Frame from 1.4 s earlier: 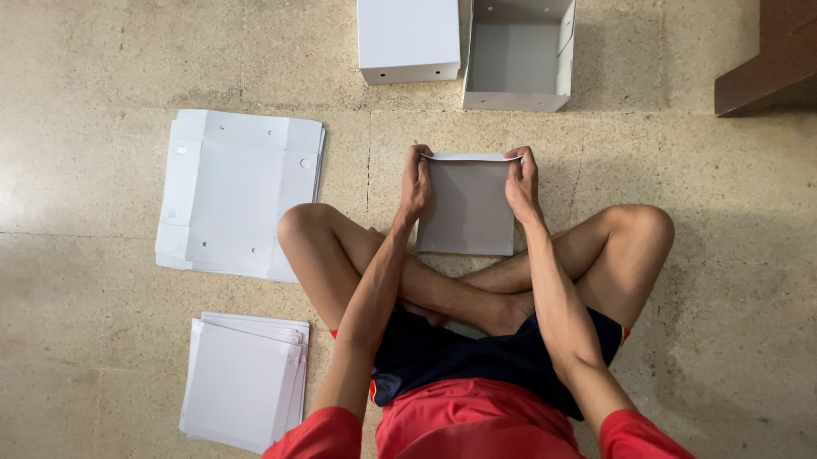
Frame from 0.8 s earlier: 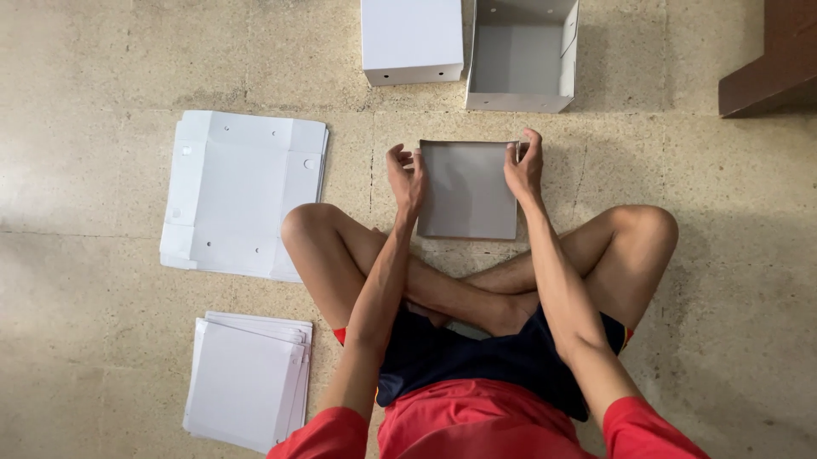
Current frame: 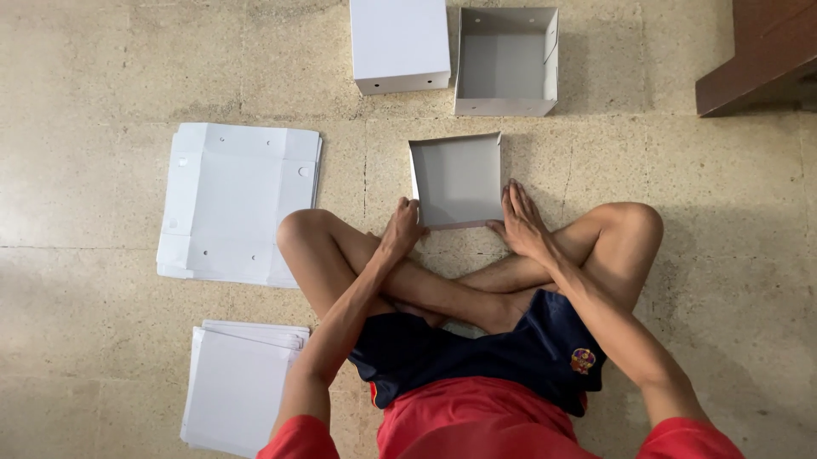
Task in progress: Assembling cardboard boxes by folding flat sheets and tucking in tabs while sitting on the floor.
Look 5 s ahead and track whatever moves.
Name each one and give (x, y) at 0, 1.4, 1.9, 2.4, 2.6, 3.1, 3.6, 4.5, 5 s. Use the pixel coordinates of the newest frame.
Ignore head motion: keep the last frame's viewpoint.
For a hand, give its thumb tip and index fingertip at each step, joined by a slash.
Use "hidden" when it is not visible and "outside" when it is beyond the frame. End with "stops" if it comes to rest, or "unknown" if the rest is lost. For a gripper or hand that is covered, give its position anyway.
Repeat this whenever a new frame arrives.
shallow white cardboard lid: (457, 181) (458, 174) (459, 186) (459, 187) (461, 187) (461, 188) (460, 176) (490, 177) (587, 197)
left hand: (425, 233)/(416, 207) (420, 217)/(406, 219) (426, 230)/(410, 234) (426, 227)/(409, 232) (427, 229)/(410, 233) (424, 230)/(411, 234) (414, 215)/(406, 221) (436, 220)/(430, 206) (511, 231)/(516, 228)
right hand: (483, 222)/(503, 187) (504, 211)/(516, 218) (501, 224)/(512, 234) (503, 225)/(511, 234) (502, 225)/(514, 231) (503, 226)/(514, 228) (504, 210)/(523, 225) (548, 172)/(525, 187) (538, 179)/(508, 179)

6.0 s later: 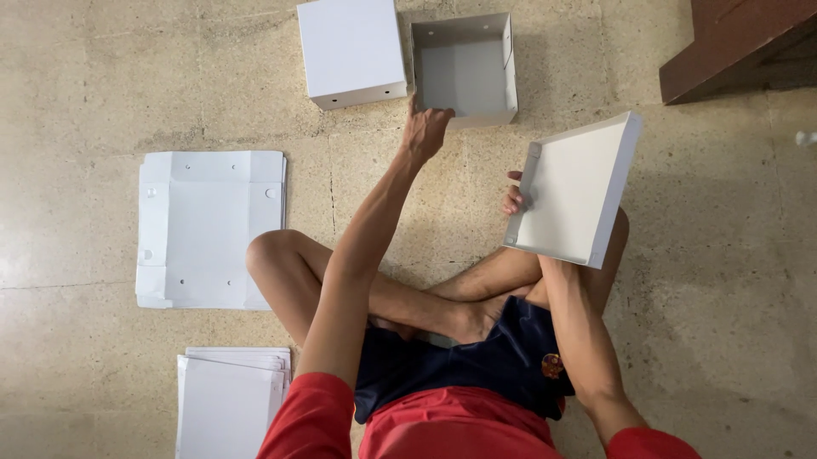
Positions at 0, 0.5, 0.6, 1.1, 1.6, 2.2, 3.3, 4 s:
shallow white cardboard lid: (573, 190) (583, 192) (578, 191) (567, 190) (581, 210) (439, 257) (418, 178) (422, 184)
deep cardboard box base: (463, 70) (454, 145) (442, 160) (409, 193) (388, 208) (334, 237) stops
left hand: (439, 125)/(451, 117) (432, 194)/(438, 189) (423, 209)/(429, 204) (408, 239)/(410, 236) (401, 231)/(404, 217) (375, 253)/(391, 253) (378, 199)/(369, 201) (383, 230)/(383, 236)
right hand: (523, 185)/(498, 183) (514, 176)/(485, 177) (510, 175)/(481, 177) (499, 173)/(471, 177) (528, 184)/(503, 191) (473, 232)/(472, 236) (466, 186)/(472, 185) (476, 210)/(480, 218)

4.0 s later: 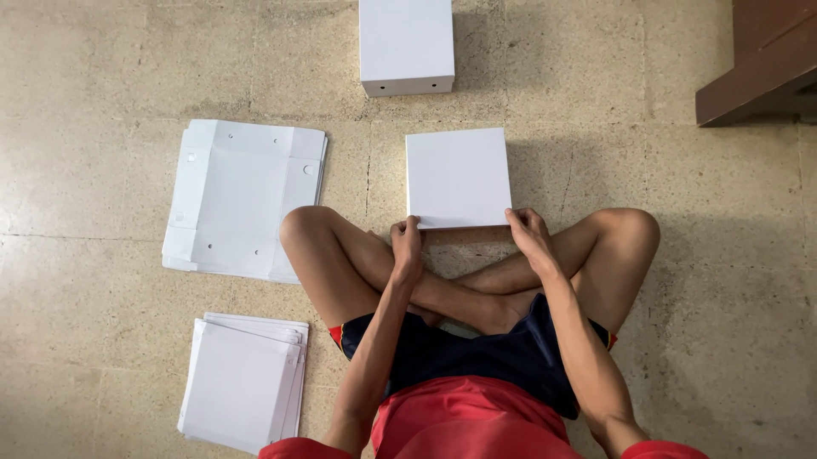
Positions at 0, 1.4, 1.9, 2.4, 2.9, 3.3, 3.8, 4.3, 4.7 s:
shallow white cardboard lid: (458, 179) (459, 179) (459, 179) (459, 182) (465, 190) (450, 191) (395, 184) (392, 186) (397, 192)
deep cardboard box base: (462, 231) (462, 226) (458, 230) (457, 234) (459, 243) (496, 179) (449, 165) (444, 168) (448, 174)
left hand: (416, 219)/(414, 226) (408, 187)/(406, 170) (409, 187)/(408, 170) (407, 188)/(411, 176) (405, 190)/(416, 204) (439, 194)/(410, 176) (425, 178)/(403, 187) (413, 170)/(411, 187) (416, 174)/(413, 189)
right hand: (508, 209)/(509, 219) (427, 212)/(414, 184) (444, 159)/(465, 131) (458, 206)/(472, 175) (483, 201)/(502, 202) (454, 225)/(505, 197) (426, 233)/(430, 199) (429, 140)/(443, 114) (424, 196)/(416, 174)

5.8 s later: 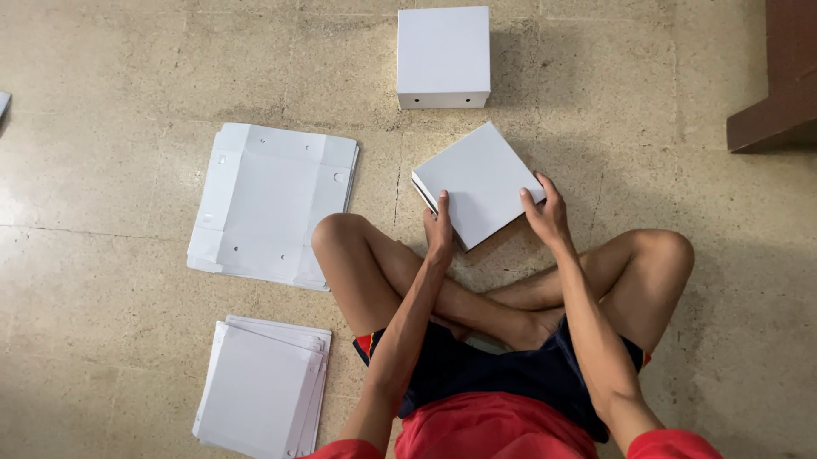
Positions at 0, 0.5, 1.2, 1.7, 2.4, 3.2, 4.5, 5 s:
shallow white cardboard lid: (425, 194) (555, 162) (505, 216) (495, 216) (538, 177) (556, 87) (499, 74) (488, 72)
deep cardboard box base: (480, 184) (504, 181) (471, 220) (453, 220) (541, 218) (534, 119) (475, 99) (465, 102)
closed white cardboard box: (443, 55) (443, 55) (443, 55) (443, 55) (443, 55) (434, 49) (406, 59) (395, 57)
left hand: (446, 187)/(443, 204) (465, 182)/(466, 194) (447, 215)/(444, 217) (453, 207)/(453, 205) (523, 180)/(498, 168) (439, 45)/(407, 28) (403, 54)/(373, 32) (390, 50)/(362, 31)
right hand: (522, 189)/(535, 173) (543, 243)/(551, 244) (523, 216)/(537, 204) (528, 210)/(547, 200) (569, 176)/(603, 167) (550, 85)/(585, 62) (481, 61)/(520, 37) (466, 66)/(508, 43)

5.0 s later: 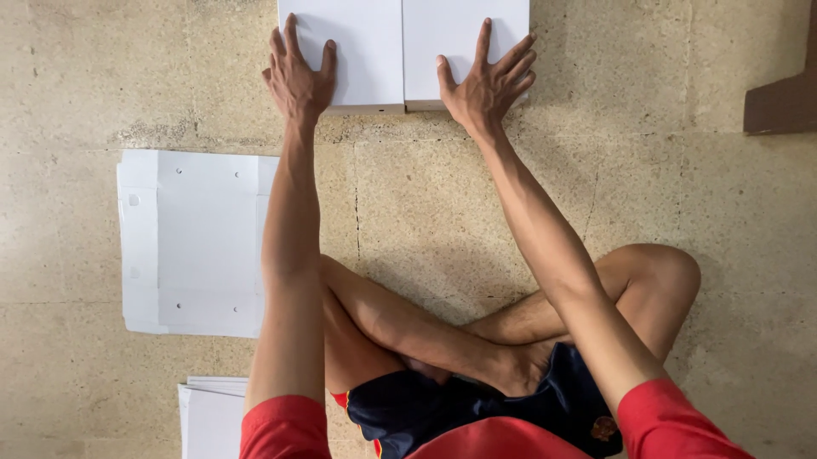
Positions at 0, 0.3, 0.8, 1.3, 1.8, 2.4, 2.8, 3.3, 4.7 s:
deep cardboard box base: (440, 106) (440, 105) (443, 103) (471, 108) stops
left hand: (332, 39)/(288, 13) (333, 37)/(287, 14) (332, 35)/(284, 14) (243, 135)/(226, 115) (214, 316)/(175, 328) (239, 315)/(200, 336) (235, 316)/(198, 329) (235, 314)/(200, 326) (232, 308)/(201, 317)
right hand: (439, 56)/(493, 19) (442, 56)/(496, 18) (444, 56)/(498, 17) (457, 61)/(501, 20) (295, 159)/(291, 107) (243, 238)/(238, 187) (236, 240)/(233, 165) (240, 237)/(238, 164) (227, 215)/(229, 191)

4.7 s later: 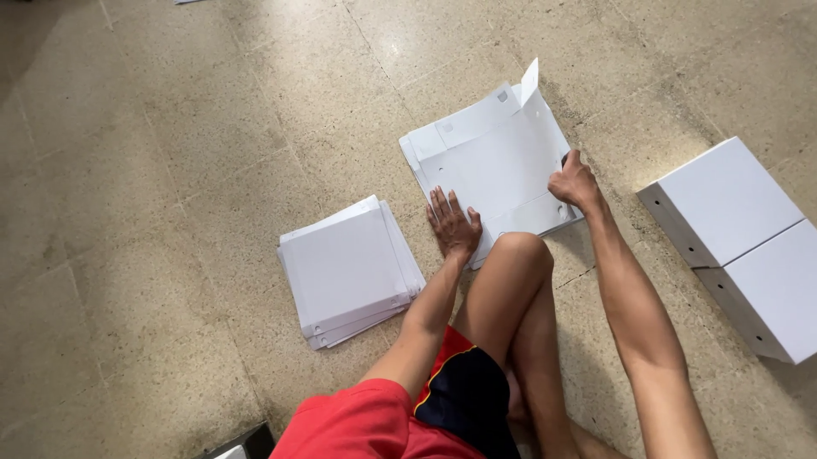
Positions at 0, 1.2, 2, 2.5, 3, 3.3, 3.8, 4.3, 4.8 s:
flat die-cut cardboard sheet: (492, 166) (478, 163) (537, 126) (734, 193) (782, 305) (805, 349) (671, 350) (658, 343) (655, 342)
left hand: (472, 211)/(451, 191) (471, 207)/(450, 189) (472, 205)/(446, 187) (480, 207)/(459, 186) (481, 208)/(461, 187) (483, 209)/(464, 187) (491, 211)/(472, 191) (487, 218)/(476, 193) (503, 195)/(500, 182)
right hand: (553, 177)/(563, 169) (520, 174)/(532, 181) (616, 147)/(616, 171) (774, 280)/(775, 319) outside outside (640, 429)/(636, 397) (627, 429)/(633, 390) (618, 420)/(633, 387)

